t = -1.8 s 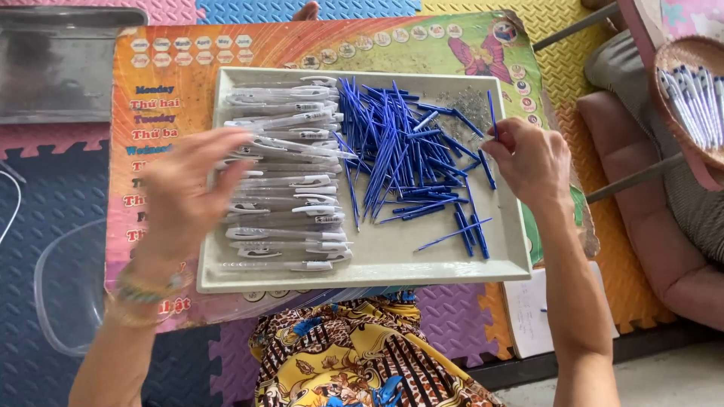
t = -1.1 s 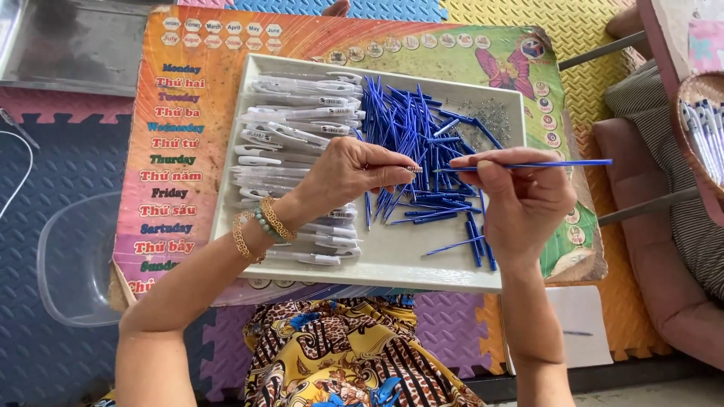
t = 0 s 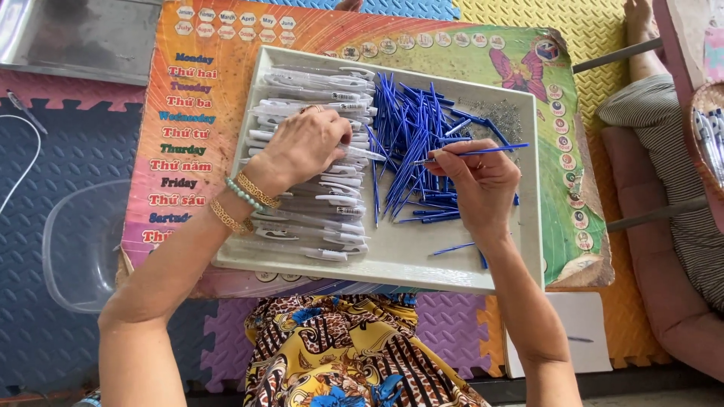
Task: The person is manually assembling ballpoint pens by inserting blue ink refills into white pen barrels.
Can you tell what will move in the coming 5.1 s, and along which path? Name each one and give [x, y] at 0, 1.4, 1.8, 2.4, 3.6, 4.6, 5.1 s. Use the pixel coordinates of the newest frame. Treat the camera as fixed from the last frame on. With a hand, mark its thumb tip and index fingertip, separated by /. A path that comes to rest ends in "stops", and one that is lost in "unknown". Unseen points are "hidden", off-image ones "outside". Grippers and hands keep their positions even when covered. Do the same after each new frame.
thin blue ink refill: [473, 153] [513, 144] hidden hidden hidden hidden hidden
white pen barrel: [330, 147] [396, 157] [385, 152] [382, 173] [371, 173] stops
blue pen plunger tube: hidden hidden [466, 200] [443, 193] [455, 162] [436, 157] [426, 153]
left hand: [341, 150]/[341, 137] [393, 179]/[393, 142] [385, 174]/[391, 145] [396, 190]/[405, 167] [377, 184]/[391, 160] stops
right hand: [444, 156]/[443, 149] [463, 144]/[474, 142] [471, 204]/[465, 189] [443, 200]/[433, 187] [469, 162]/[473, 137] [442, 161]/[461, 128] [432, 178]/[432, 144]

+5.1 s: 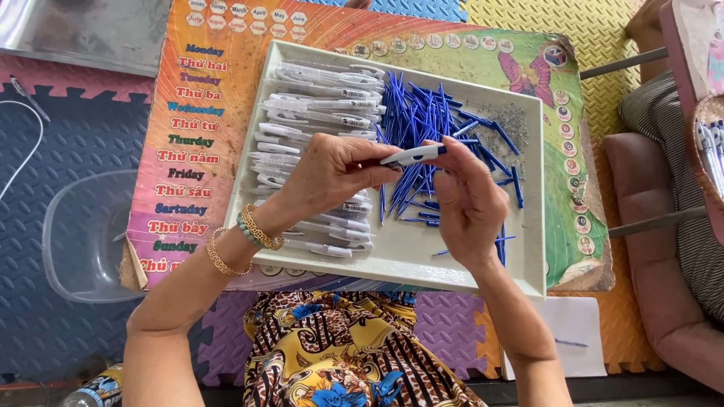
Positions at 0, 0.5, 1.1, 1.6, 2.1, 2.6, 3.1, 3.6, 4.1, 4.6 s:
white pen barrel: [385, 162] [388, 169] [385, 167] [385, 167] [382, 164] [383, 165] [389, 166] [394, 169] [374, 163] [370, 175]
blue pen plunger tube: [439, 149] [448, 150] [458, 150] [453, 153] [454, 151] [454, 154] [451, 154] [443, 153] [477, 140] [475, 147]
left hand: [391, 176]/[400, 153] [398, 185]/[407, 161] [390, 180]/[400, 156] [390, 180]/[400, 157] [386, 175]/[394, 154] [393, 172]/[408, 149] [396, 174]/[415, 153] [392, 172]/[416, 156] [390, 168]/[410, 145] [388, 181]/[413, 158]
right hand: [444, 175]/[446, 140] [445, 157]/[440, 154] [493, 141]/[481, 139] [462, 149]/[452, 142] [479, 144]/[459, 138] [481, 144]/[461, 145] [473, 140]/[458, 156] [461, 136]/[448, 157] [531, 126]/[504, 139] [531, 133]/[506, 140]

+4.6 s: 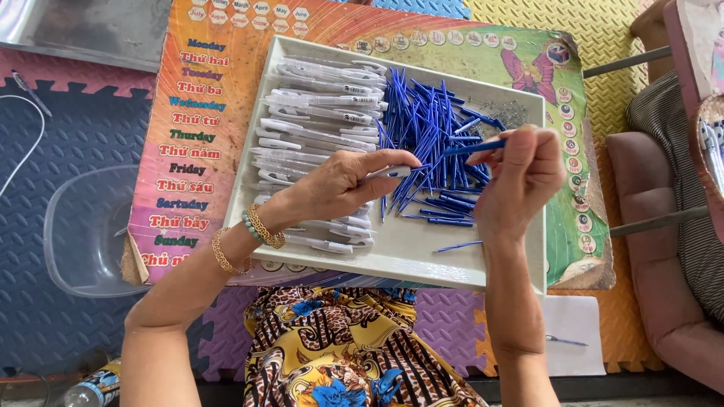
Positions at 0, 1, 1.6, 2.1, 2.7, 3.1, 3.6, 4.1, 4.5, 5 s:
blue pen plunger tube: [476, 147] [434, 156] [429, 153] [426, 153] [424, 151] [414, 148] [419, 150] [423, 158] [429, 159] [438, 162]
left hand: [389, 180]/[414, 158] [389, 181]/[403, 156] [390, 181]/[403, 156] [392, 179]/[402, 160] [390, 174]/[398, 157] [395, 172]/[401, 153] [395, 178]/[405, 152] [386, 181]/[400, 163] [384, 181]/[400, 170] [391, 189]/[407, 168]
right hand: [532, 133]/[507, 140] [458, 145]/[440, 149] [454, 143]/[436, 145] [445, 141]/[437, 137] [444, 146]/[439, 135] [426, 159]/[417, 137] [424, 150]/[418, 142] [431, 157]/[423, 149] [428, 163]/[420, 154] [453, 151]/[439, 153]

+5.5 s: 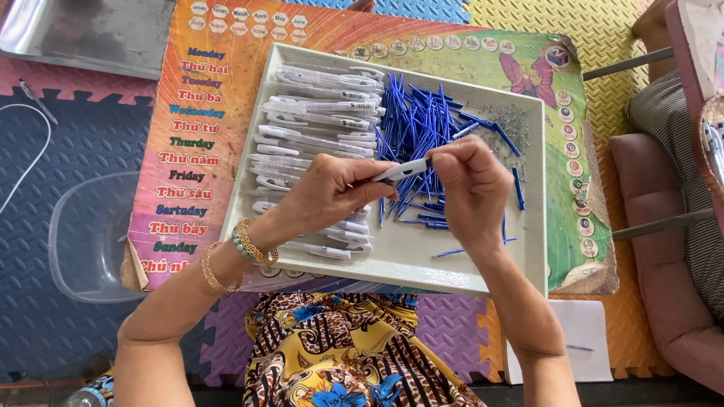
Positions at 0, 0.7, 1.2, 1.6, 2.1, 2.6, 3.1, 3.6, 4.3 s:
white pen barrel: [378, 177] [365, 176] [364, 177] [366, 178] [369, 178] [363, 167] [76, 191] [78, 194] [80, 200]
blue pen plunger tube: [430, 163] [465, 145] [440, 155] [432, 160] [428, 164] [412, 151] hidden hidden [73, 167]
left hand: [386, 188]/[402, 164] [376, 187]/[393, 168] [375, 185]/[394, 165] [377, 186]/[396, 165] [381, 189]/[401, 165] [372, 181]/[388, 161] [86, 191]/[85, 194] [143, 222]/[148, 207] [74, 194]/[72, 160]
right hand: [438, 153]/[431, 159] [513, 131]/[494, 129] [474, 139]/[461, 145] [454, 148]/[442, 150] [444, 154]/[434, 158] [427, 176]/[421, 139] [390, 181]/[399, 163] [423, 193]/[418, 167] [501, 193]/[496, 178]

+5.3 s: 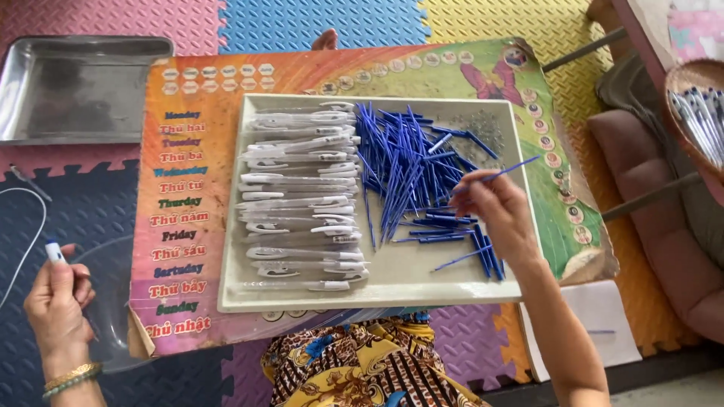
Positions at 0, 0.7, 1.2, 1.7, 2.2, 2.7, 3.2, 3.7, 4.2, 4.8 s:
white pen barrel: [61, 267] [256, 196] [324, 202] [87, 226] hidden hidden hidden hidden hidden hidden
blue pen plunger tube: [51, 242] [282, 166] hidden hidden hidden hidden hidden hidden hidden hidden
thin blue ink refill: [494, 175] [486, 170] [381, 165] [533, 143] [512, 151] [457, 200] [453, 197] [461, 205] [479, 208] [465, 211]
left hand: [64, 260]/[70, 248] [252, 193]/[283, 179] [311, 197]/[341, 196] [97, 230]/[89, 209] [147, 185]/[133, 152] [421, 203]/[427, 189] [400, 224]/[405, 222] [398, 219]/[405, 212] stops
right hand: [475, 190]/[466, 180] [448, 185]/[442, 163] [357, 174]/[355, 178] [520, 158]/[526, 152] [511, 158]/[515, 158] [446, 215]/[444, 209] [447, 202]/[433, 215] [447, 206]/[432, 202] [470, 208]/[463, 201] [447, 212]/[442, 207]

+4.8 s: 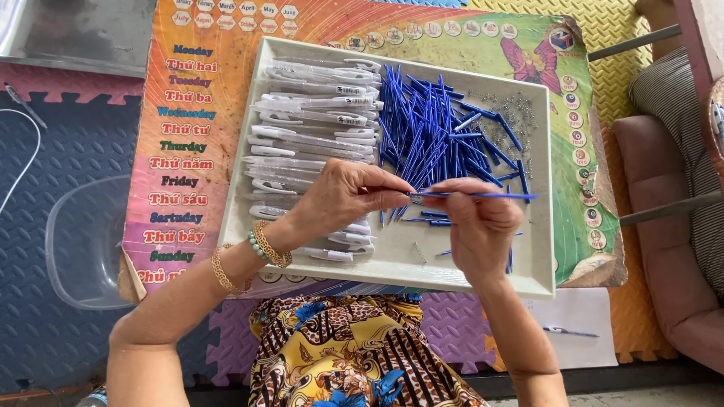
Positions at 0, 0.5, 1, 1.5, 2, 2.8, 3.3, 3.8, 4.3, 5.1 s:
thin blue ink refill: [473, 194] [478, 191] [513, 172] [525, 157] hidden hidden hidden hidden hidden hidden
white pen barrel: [319, 102] [319, 94] [370, 146] [390, 165] [393, 169] [386, 176] [371, 170] [372, 180] [366, 184] [367, 183]
blue pen plunger tube: hidden hidden hidden hidden [469, 197] [435, 191] [471, 168] [456, 167] [442, 168] [433, 169]
small metal spring: [414, 194] [422, 189] [449, 160] [456, 165] hidden hidden hidden hidden hidden hidden
left hand: [404, 201]/[411, 191] [319, 107]/[327, 92] [363, 148]/[372, 138] [379, 167]/[392, 159] [385, 175]/[405, 154] [401, 195]/[403, 191] [385, 179]/[400, 133] [379, 187]/[399, 163] [374, 193]/[397, 164] [384, 194]/[403, 171]
right hand: [453, 195]/[448, 189] [470, 190]/[460, 184] [501, 169]/[495, 159] [504, 156]/[498, 150] [470, 202]/[467, 192] [434, 203]/[435, 184] [501, 170]/[496, 160] [489, 167]/[483, 161] [465, 166]/[462, 158] [446, 167]/[457, 148]

